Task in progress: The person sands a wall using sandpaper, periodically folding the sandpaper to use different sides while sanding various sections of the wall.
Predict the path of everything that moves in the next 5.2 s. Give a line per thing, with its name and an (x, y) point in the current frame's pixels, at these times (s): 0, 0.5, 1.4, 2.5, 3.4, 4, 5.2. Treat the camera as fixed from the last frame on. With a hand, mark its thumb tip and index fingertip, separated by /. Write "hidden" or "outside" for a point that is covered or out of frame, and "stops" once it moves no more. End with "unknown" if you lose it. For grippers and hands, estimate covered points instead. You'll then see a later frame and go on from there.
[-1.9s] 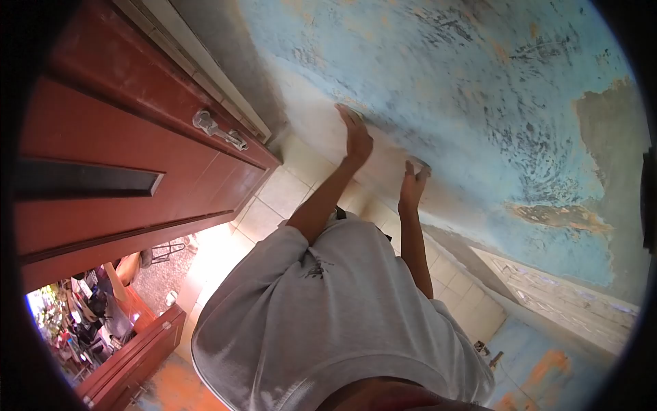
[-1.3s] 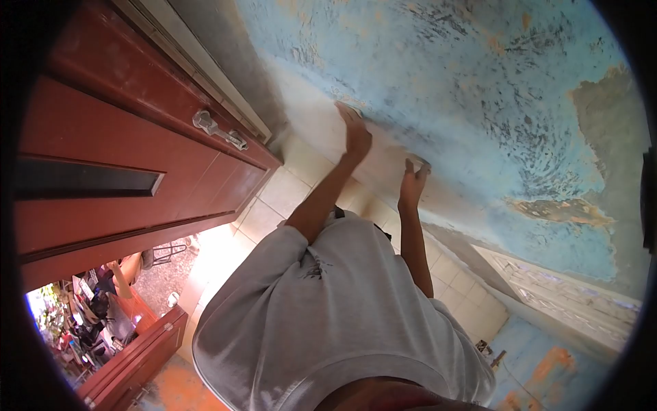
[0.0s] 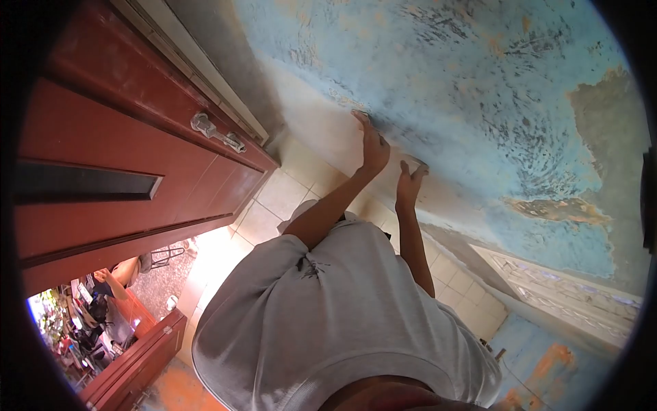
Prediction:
folded brown sandpaper: (362, 116) (340, 108) (381, 217) (432, 280) (402, 246) (468, 212) (494, 239)
left hand: (373, 136)/(354, 112) (357, 120)/(333, 102) (373, 220)/(381, 207) (428, 295)/(433, 274) (407, 245)/(403, 231) (473, 219)/(462, 203) (491, 248)/(494, 229)
right hand: (402, 160)/(426, 164) (407, 162)/(425, 165) (396, 217)/(395, 204) (431, 286)/(429, 285) (449, 266)/(444, 260) (490, 266)/(492, 257) (492, 262)/(494, 251)

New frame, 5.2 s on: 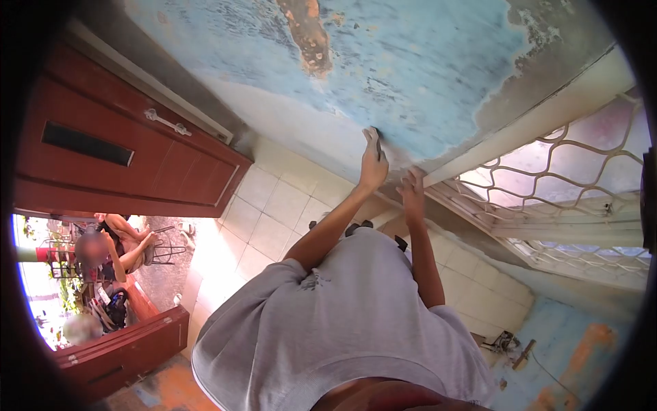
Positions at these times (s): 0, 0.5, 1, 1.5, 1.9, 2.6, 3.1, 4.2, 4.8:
folded brown sandpaper: (374, 139) (379, 183) (378, 172) (393, 51) outside outside outside outside outside
left hand: (376, 151)/(365, 125) (373, 190)/(384, 180) (338, 154)/(344, 137) (209, 13)/outside outside outside outside outside outside
right hand: (404, 179)/(410, 168) (380, 191)/(383, 180) (380, 173)/(383, 160) (403, 91)/(380, 33) outside outside unknown

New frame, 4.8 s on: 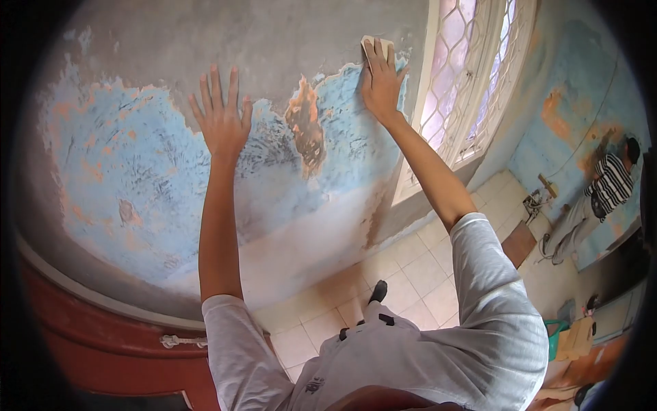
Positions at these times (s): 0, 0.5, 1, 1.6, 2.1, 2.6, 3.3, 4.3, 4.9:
folded brown sandpaper: (377, 51) (369, 56) (363, 57) (343, 71) (347, 66) (352, 62) hidden (358, 57) (357, 62)
right hand: (364, 71)/(367, 40) (352, 82)/(340, 53) (351, 83)/(343, 55) (341, 95)/(324, 73) (345, 94)/(328, 72) (348, 90)/(333, 68) unknown

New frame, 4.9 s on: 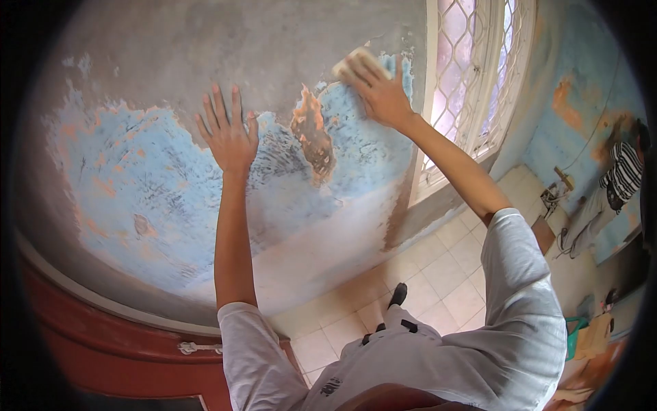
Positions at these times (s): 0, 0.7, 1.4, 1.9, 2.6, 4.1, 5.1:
folded brown sandpaper: (357, 67) (365, 60) (373, 58) (367, 62) (415, 48) (418, 124) (444, 229)
left hand: (248, 110)/(236, 85) (248, 112)/(236, 86) (249, 112)/(236, 87) (249, 112)/(237, 87) (280, 125)/(269, 102) (406, 127)/(387, 109) (443, 223)/(437, 218)
right hand: (368, 82)/(352, 61) (369, 77)/(356, 54) (373, 77)/(362, 51) (374, 77)/(366, 51) (414, 69)/(406, 46) (430, 127)/(419, 126) (449, 229)/(444, 227)

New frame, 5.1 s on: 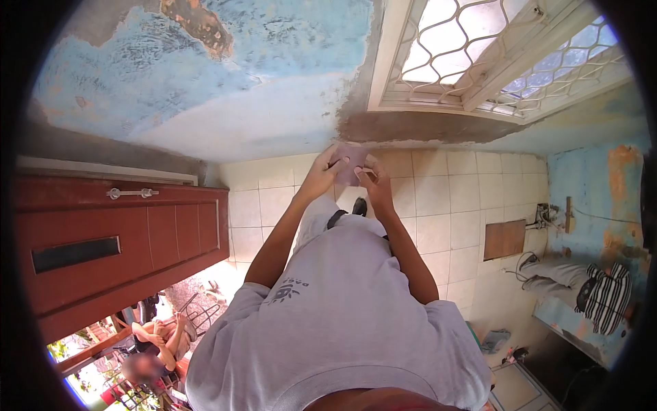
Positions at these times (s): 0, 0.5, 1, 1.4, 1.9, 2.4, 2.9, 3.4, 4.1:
folded brown sandpaper: (350, 164) (329, 152) (315, 137) (334, 24) outside outside (371, 0) outside (381, 31)
left hand: (347, 157)/(350, 145) (339, 165)/(340, 150) (313, 135)/(317, 134) (344, 33)/(336, 16) outside outside (394, 9)/outside outside (401, 38)/(383, 20)
right hand: (357, 167)/(358, 160) (344, 164)/(341, 167) (327, 149)/(329, 148) (453, 9)/outside (437, 10)/outside (438, 10)/outside stops

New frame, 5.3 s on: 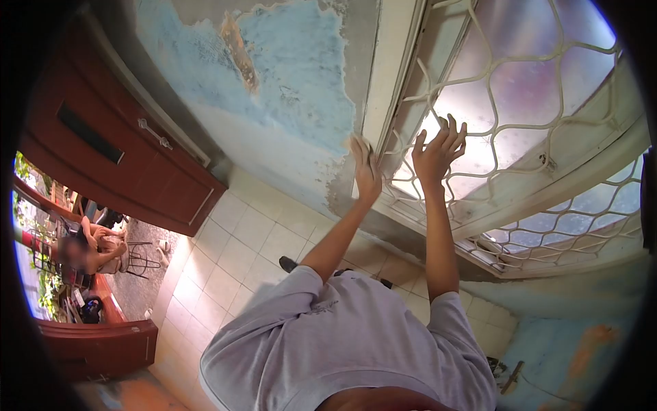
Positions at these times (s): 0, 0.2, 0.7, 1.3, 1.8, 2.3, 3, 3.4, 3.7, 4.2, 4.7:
folded brown sandpaper: (357, 147) (349, 115) (348, 137) (343, 123) (345, 149) (347, 160) (342, 141) (339, 182) (318, 241) (266, 252) (191, 255)
left hand: (371, 154)/(358, 136) (365, 123)/(351, 102) (363, 135)/(348, 122) (358, 125)/(346, 112) (353, 145)/(338, 138) (352, 154)/(343, 150) (350, 142)/(339, 135) (329, 178)/(337, 177) (310, 230)/(314, 232) (254, 244)/(259, 234) (182, 252)/(188, 247)
right hand: (424, 133)/(443, 119) (425, 134)/(443, 120) (428, 134)/(444, 119) (428, 132)/(443, 118) (426, 134)/(443, 118) (418, 132)/(444, 116) (417, 131)/(443, 115) (411, 144)/(441, 125) (349, 237)/(349, 234) (264, 246)/(266, 242) (190, 252)/(190, 248)

